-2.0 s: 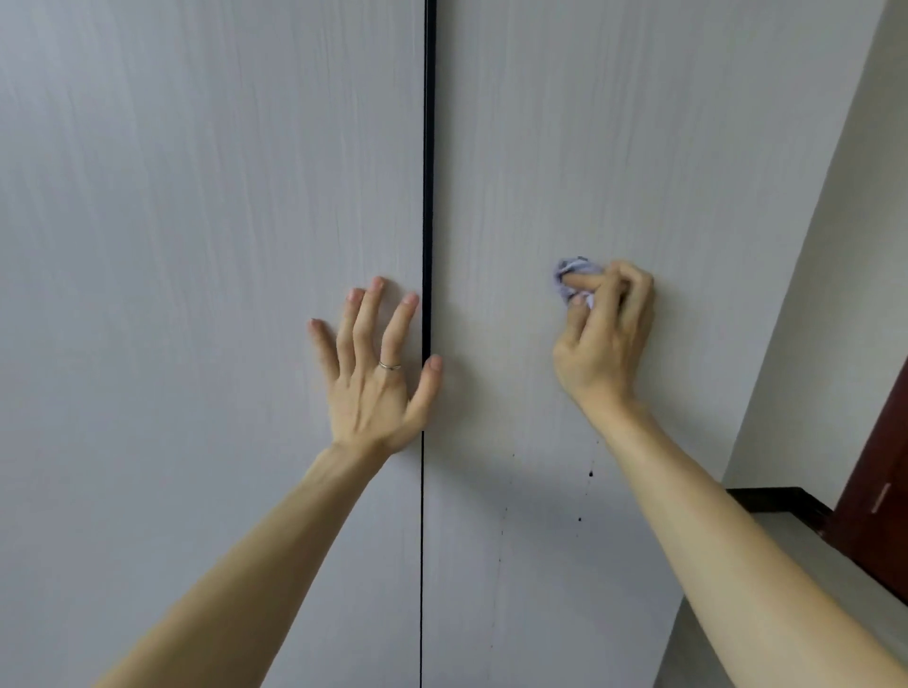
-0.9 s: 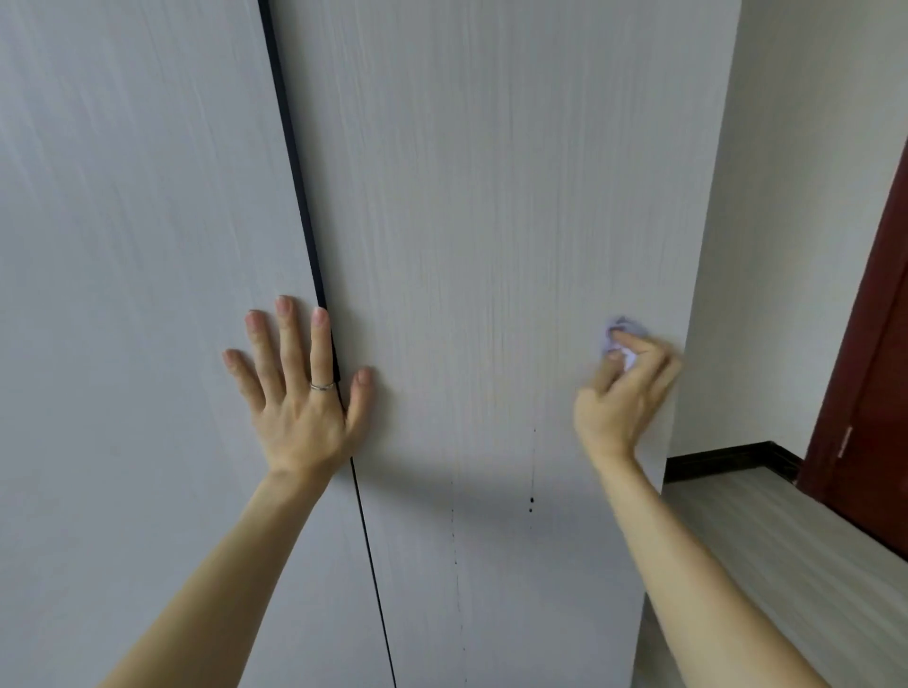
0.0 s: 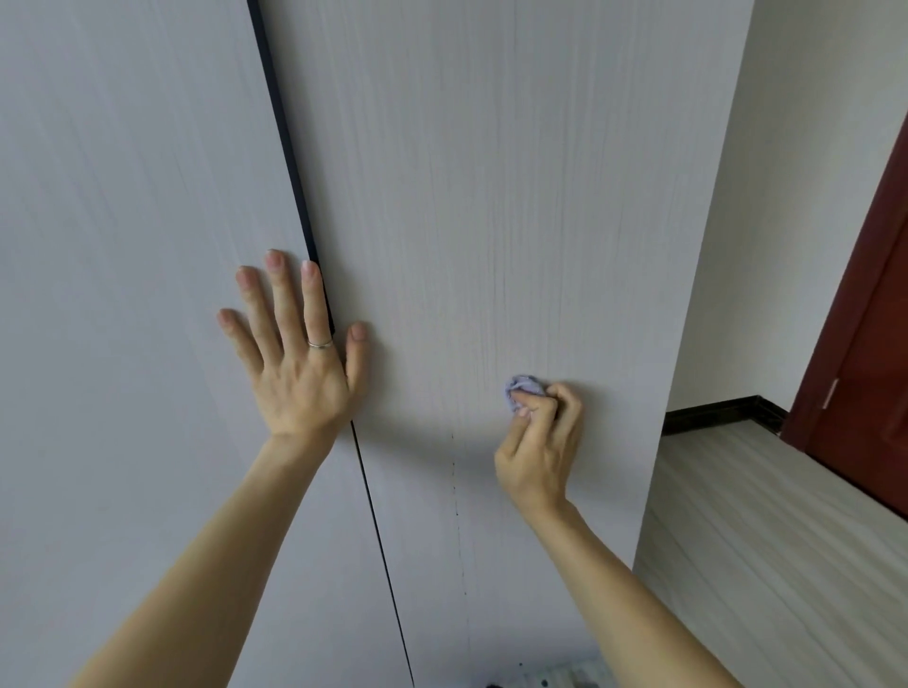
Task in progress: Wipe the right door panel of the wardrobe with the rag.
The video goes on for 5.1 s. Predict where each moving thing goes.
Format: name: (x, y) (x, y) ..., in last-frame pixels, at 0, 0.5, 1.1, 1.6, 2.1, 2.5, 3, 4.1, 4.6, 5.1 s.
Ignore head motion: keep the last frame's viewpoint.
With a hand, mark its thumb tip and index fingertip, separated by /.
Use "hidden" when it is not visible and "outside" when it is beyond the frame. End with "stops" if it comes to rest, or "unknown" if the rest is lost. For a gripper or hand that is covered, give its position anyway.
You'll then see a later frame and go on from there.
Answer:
light purple rag: (528, 393) (529, 447) (526, 464) (450, 421) (456, 334) (435, 321) (395, 426) (427, 482) (607, 406) (553, 486)
left hand: (348, 317)/(297, 262) (347, 320)/(296, 266) (345, 319)/(294, 264) (355, 387)/(314, 341) (352, 389)/(313, 344) (336, 459)/(311, 412) (341, 458)/(315, 414) (348, 473)/(316, 432) (370, 489)/(331, 460) (395, 508)/(345, 474)
right hand: (527, 404)/(520, 396) (531, 455)/(515, 445) (534, 481)/(510, 464) (461, 437)/(434, 419) (466, 356)/(443, 343) (450, 339)/(428, 329) (400, 425)/(377, 415) (431, 485)/(410, 480) (601, 420)/(600, 397) (556, 504)/(544, 483)

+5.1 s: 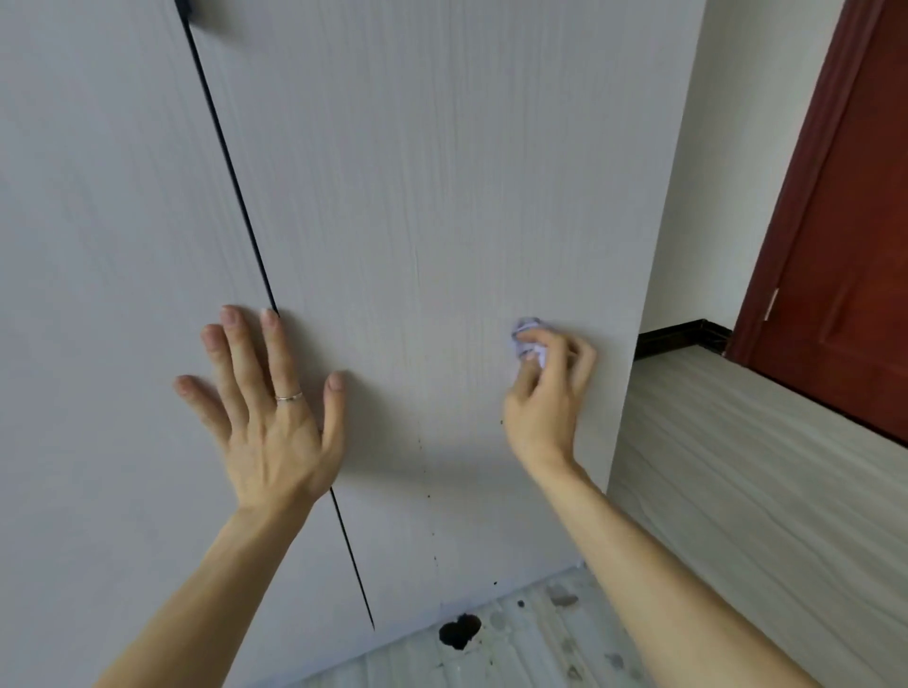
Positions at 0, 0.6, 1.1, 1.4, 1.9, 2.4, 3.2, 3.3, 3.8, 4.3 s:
light purple rag: (531, 340) (498, 415) (441, 475) (588, 453) (563, 442) (426, 510) (436, 376) (432, 392) (440, 440) (457, 546)
left hand: (328, 372)/(248, 314) (341, 396)/(269, 340) (338, 401)/(275, 354) (355, 428)/(292, 380) (356, 427)/(296, 378) (340, 480)/(310, 427) (334, 525)/(300, 464) (335, 530)/(300, 467) (350, 528)/(307, 475) (353, 535)/(306, 477)
right hand: (536, 363)/(521, 336) (511, 439)/(487, 416) (450, 498)/(428, 481) (596, 462)/(588, 435) (567, 448)/(555, 421) (444, 529)/(410, 511) (450, 401)/(427, 384) (449, 409)/(422, 393) (454, 459)/(423, 448) (478, 568)/(444, 555)

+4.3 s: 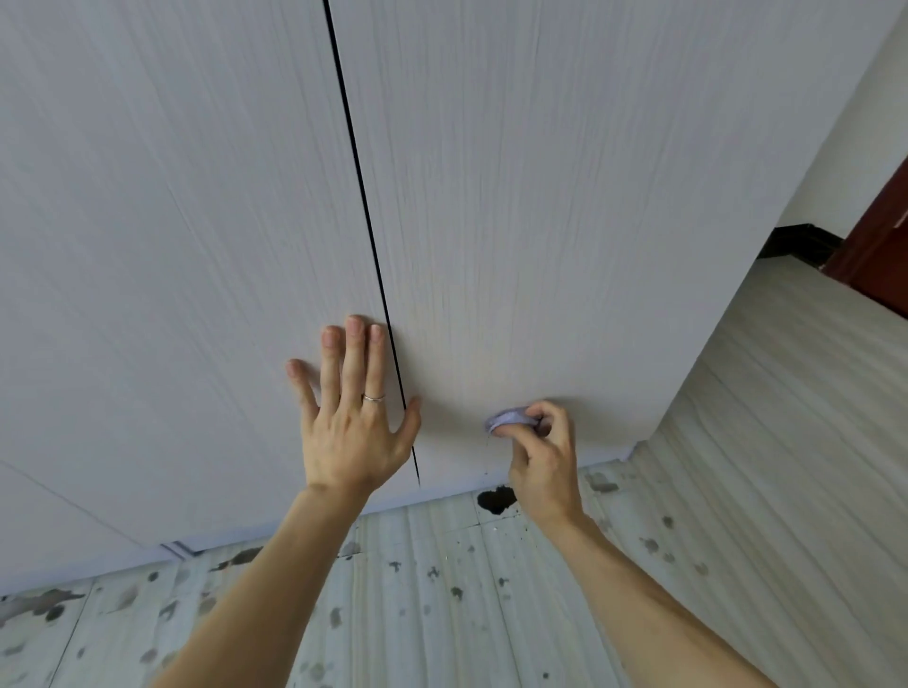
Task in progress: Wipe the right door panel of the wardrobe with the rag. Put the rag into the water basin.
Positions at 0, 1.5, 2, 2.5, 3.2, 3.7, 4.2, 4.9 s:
light purple rag: (514, 421) (524, 443) (464, 448) (579, 465) (538, 476) (452, 495) (463, 592) (554, 448)
left hand: (410, 394)/(366, 323) (423, 396)/(369, 330) (424, 393)/(368, 331) (431, 394)/(372, 335) (427, 391)/(371, 334) (427, 393)/(372, 335) (427, 397)/(370, 336) (493, 479)/(504, 468)
right hand: (533, 445)/(500, 428) (524, 447)/(523, 428) (460, 462)/(450, 446) (570, 469)/(569, 457) (548, 475)/(556, 468) (467, 498)/(465, 501) (470, 570)/(434, 563) (572, 434)/(537, 425)

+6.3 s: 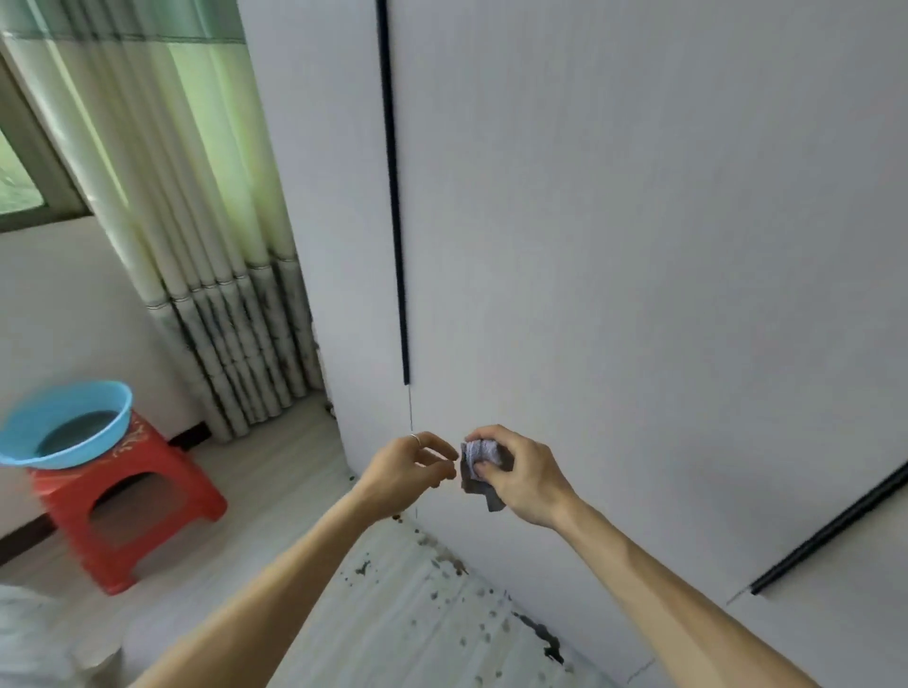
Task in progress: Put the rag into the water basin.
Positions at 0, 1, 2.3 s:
light purple rag: (482, 468) (100, 325) (66, 418)
left hand: (451, 468)/(456, 462) outside (3, 433)/outside
right hand: (483, 468)/(467, 447) (98, 331)/(82, 324) (68, 417)/(68, 412)

